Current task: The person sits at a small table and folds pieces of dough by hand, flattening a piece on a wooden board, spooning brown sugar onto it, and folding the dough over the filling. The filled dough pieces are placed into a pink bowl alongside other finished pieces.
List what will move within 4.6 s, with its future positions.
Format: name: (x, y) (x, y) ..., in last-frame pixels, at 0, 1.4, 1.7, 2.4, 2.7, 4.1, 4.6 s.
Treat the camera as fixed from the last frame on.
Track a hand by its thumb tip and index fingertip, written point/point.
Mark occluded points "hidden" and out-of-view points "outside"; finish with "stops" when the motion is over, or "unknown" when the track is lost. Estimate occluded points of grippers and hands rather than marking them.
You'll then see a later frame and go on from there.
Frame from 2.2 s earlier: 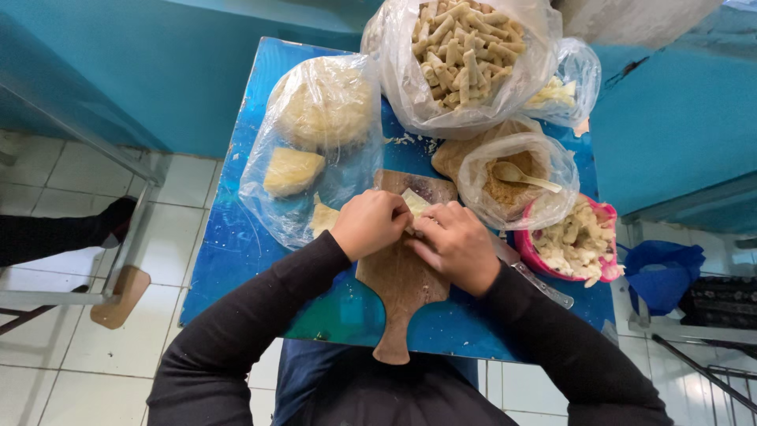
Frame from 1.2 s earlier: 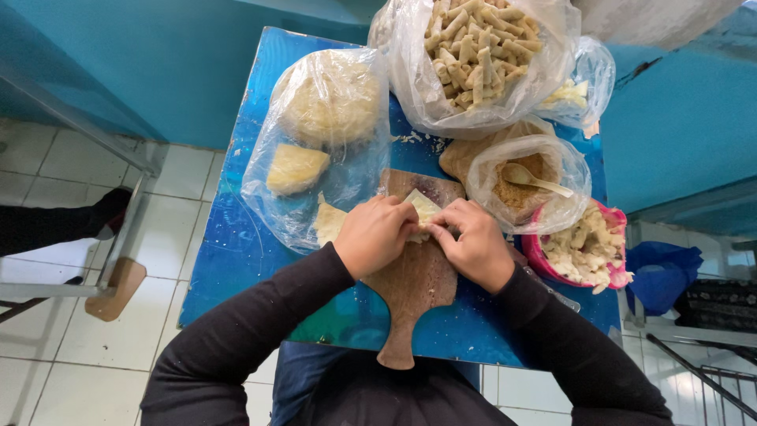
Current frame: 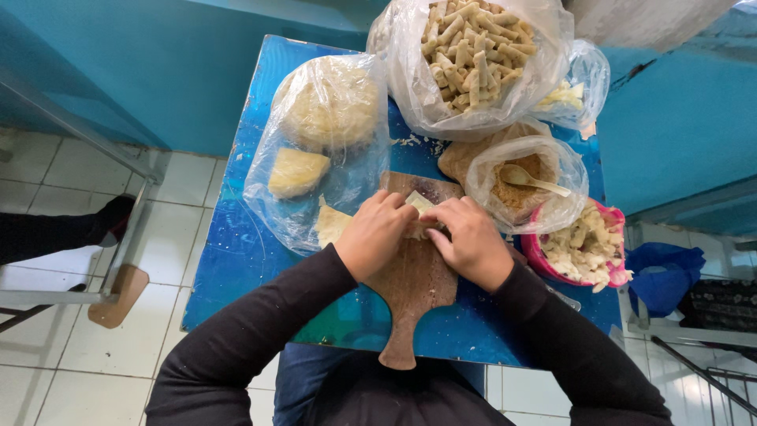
small plastic spoon: (529, 181) (529, 181) (529, 181) (529, 181) (529, 181) (518, 174) (517, 166)
thin dough wrapper: hidden hidden hidden (429, 228) (429, 228) (429, 228) (419, 212)
left hand: (401, 227)/(410, 220) (404, 223)/(403, 215) (404, 225)/(396, 217) (425, 205)/(431, 193) (490, 98)/(508, 70) (435, 113)/(433, 113) (406, 202)/(390, 193)
right hand: (430, 233)/(427, 220) (422, 213)/(422, 207) (429, 211)/(419, 204) (444, 202)/(439, 182) (522, 179)/(525, 176) (532, 180)/(547, 165) (520, 160)/(524, 151)

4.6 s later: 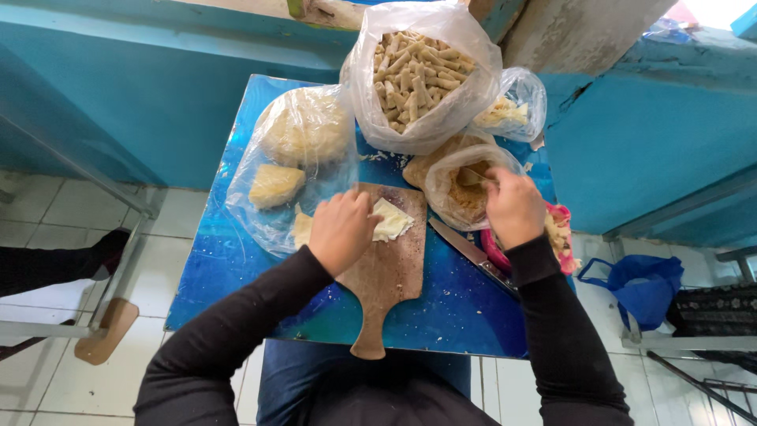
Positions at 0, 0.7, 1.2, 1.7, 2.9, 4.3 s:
small plastic spoon: (477, 178) (491, 179) (410, 217) (404, 217) (478, 190) (478, 190)
left hand: (382, 217)/(367, 209) (380, 226)/(376, 220) (383, 223)/(380, 211) (381, 223)/(381, 206) (389, 225)/(394, 205) (397, 240)/(395, 227)
right hand: (482, 174)/(485, 166) (529, 168)/(520, 170) (441, 212)/(436, 208) (446, 223)/(429, 214) (414, 227)/(420, 222) (407, 222)/(410, 220)

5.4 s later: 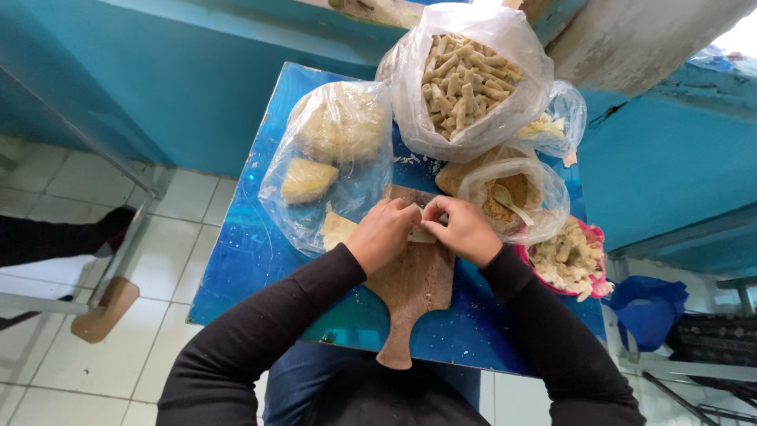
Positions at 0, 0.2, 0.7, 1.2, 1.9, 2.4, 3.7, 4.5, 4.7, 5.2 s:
small plastic spoon: (507, 201) (507, 201) (507, 201) (507, 201) (507, 201) (507, 201) (509, 189) (524, 202) (526, 200) (460, 231)
thin dough wrapper: (421, 222) (417, 216) (411, 214) (412, 212) (408, 212) (426, 184) hidden hidden hidden hidden
thin dough wrapper: hidden hidden hidden (416, 230) (416, 230) (416, 230) (427, 243) (422, 251) stops
left hand: (411, 225)/(418, 223) (410, 222)/(414, 221) (406, 219)/(410, 219) (406, 216)/(407, 215) (399, 212)/(401, 205) (401, 222)/(395, 218) (410, 231)/(418, 209) (400, 251)/(416, 206) (400, 251)/(412, 208) (396, 254)/(408, 215)
right hand: (419, 221)/(420, 217) (422, 223)/(415, 218) (412, 214)/(411, 209) (413, 214)/(411, 212) (419, 210)/(408, 206) (437, 193)/(431, 178) (513, 186)/(520, 175) (553, 203)/(546, 196) (559, 202)/(552, 197) (501, 238)/(490, 232)

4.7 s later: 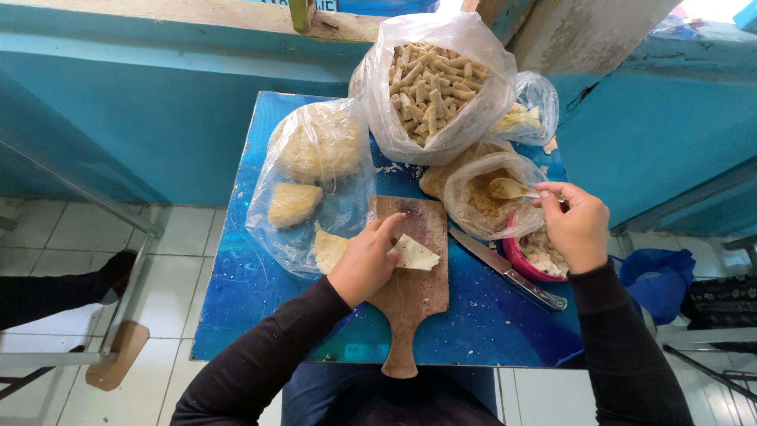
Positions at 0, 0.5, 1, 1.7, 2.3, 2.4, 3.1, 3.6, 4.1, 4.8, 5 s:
small plastic spoon: (513, 191) (452, 230) (424, 263) (485, 196) stops
thin dough wrapper: (415, 254) (413, 257) (410, 256) (415, 258) (412, 261) (412, 257) (411, 251) (409, 248) (406, 248) (407, 239) (404, 238)
left hand: (397, 257)/(402, 214) (393, 261)/(400, 221) (394, 261)/(403, 225) (399, 257)/(414, 230) (403, 266)/(411, 256) (406, 265)/(407, 265) (403, 254)/(401, 252) (402, 254)/(403, 251) (395, 257)/(402, 250) (394, 247)/(399, 241) (392, 243)/(400, 238)
right hand: (546, 189)/(538, 184) (493, 232)/(483, 227) (472, 295)/(444, 278) (433, 261)/(436, 256) (428, 256)/(423, 245) (428, 263)/(425, 251) (419, 256)/(425, 252) (417, 253)/(417, 251) (417, 253)/(415, 250) (417, 243)/(411, 237) (423, 247)/(407, 238)

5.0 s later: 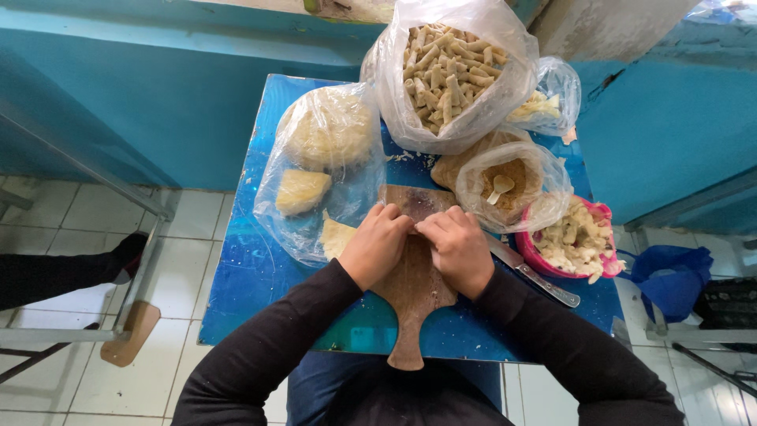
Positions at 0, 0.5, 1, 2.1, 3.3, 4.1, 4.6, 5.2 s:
stack of triangular dough sheets: (336, 237) (336, 237) (336, 237) (345, 171) (417, 222) (400, 213) (413, 221) (415, 225)
thin dough wrapper: hidden hidden hidden hidden (447, 201) (419, 227) hidden hidden
left hand: (401, 233)/(409, 228) (406, 221)/(416, 201) (484, 42)/outside (351, 165)/(348, 158) (389, 219)/(413, 207) (373, 224)/(392, 198) (404, 245)/(411, 210) (411, 250)/(412, 212)
right hand: (432, 237)/(417, 228) (425, 206)/(427, 188) (405, 221)/(408, 194) (422, 217)/(425, 198) (463, 199)/(451, 192) (434, 233)/(432, 220) (422, 246)/(418, 234) (427, 243)/(427, 239)

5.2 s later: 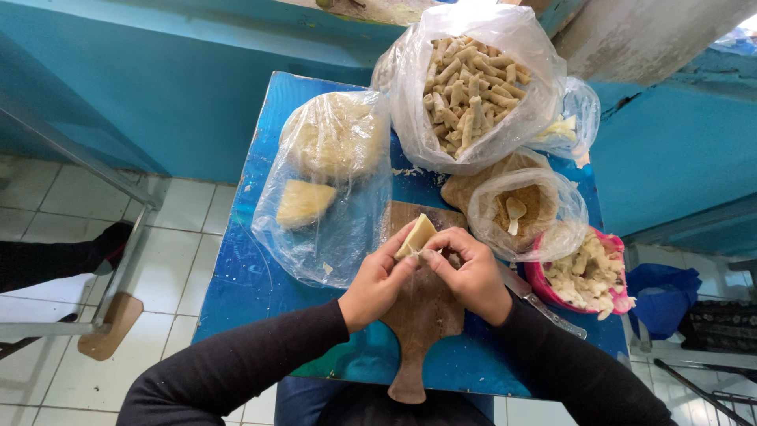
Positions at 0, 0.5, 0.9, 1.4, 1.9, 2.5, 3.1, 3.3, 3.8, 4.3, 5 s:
stack of triangular dough sheets: (416, 237) (402, 234) (383, 221) (390, 224) (417, 240) (414, 245) (410, 245) (397, 233) (392, 224) (398, 226) (425, 245)
thin dough wrapper: hidden (458, 218) (420, 238) (421, 241) hidden hidden hidden (432, 252) hidden hidden hidden
thin dough wrapper: hidden hidden hidden hidden hidden (425, 256) (448, 241) (464, 224) (421, 250) (424, 251) (411, 234)
left hand: (412, 263)/(415, 223) (390, 245)/(395, 218) (378, 237)/(376, 207) (383, 244)/(380, 208) (410, 272)/(412, 223) (416, 269)/(414, 222) (409, 265)/(415, 224) (393, 247)/(392, 216) (380, 237)/(383, 211) (387, 240)/(389, 212) (411, 277)/(423, 232)
right hand: (429, 258)/(429, 253) (484, 212)/(478, 210) (426, 260)/(427, 251) (415, 272)/(415, 255) (426, 266)/(424, 254) (434, 250)/(433, 250) (476, 221)/(463, 223) (493, 206)/(482, 209) (432, 261)/(431, 253) (423, 284)/(422, 262) (436, 269)/(433, 255)

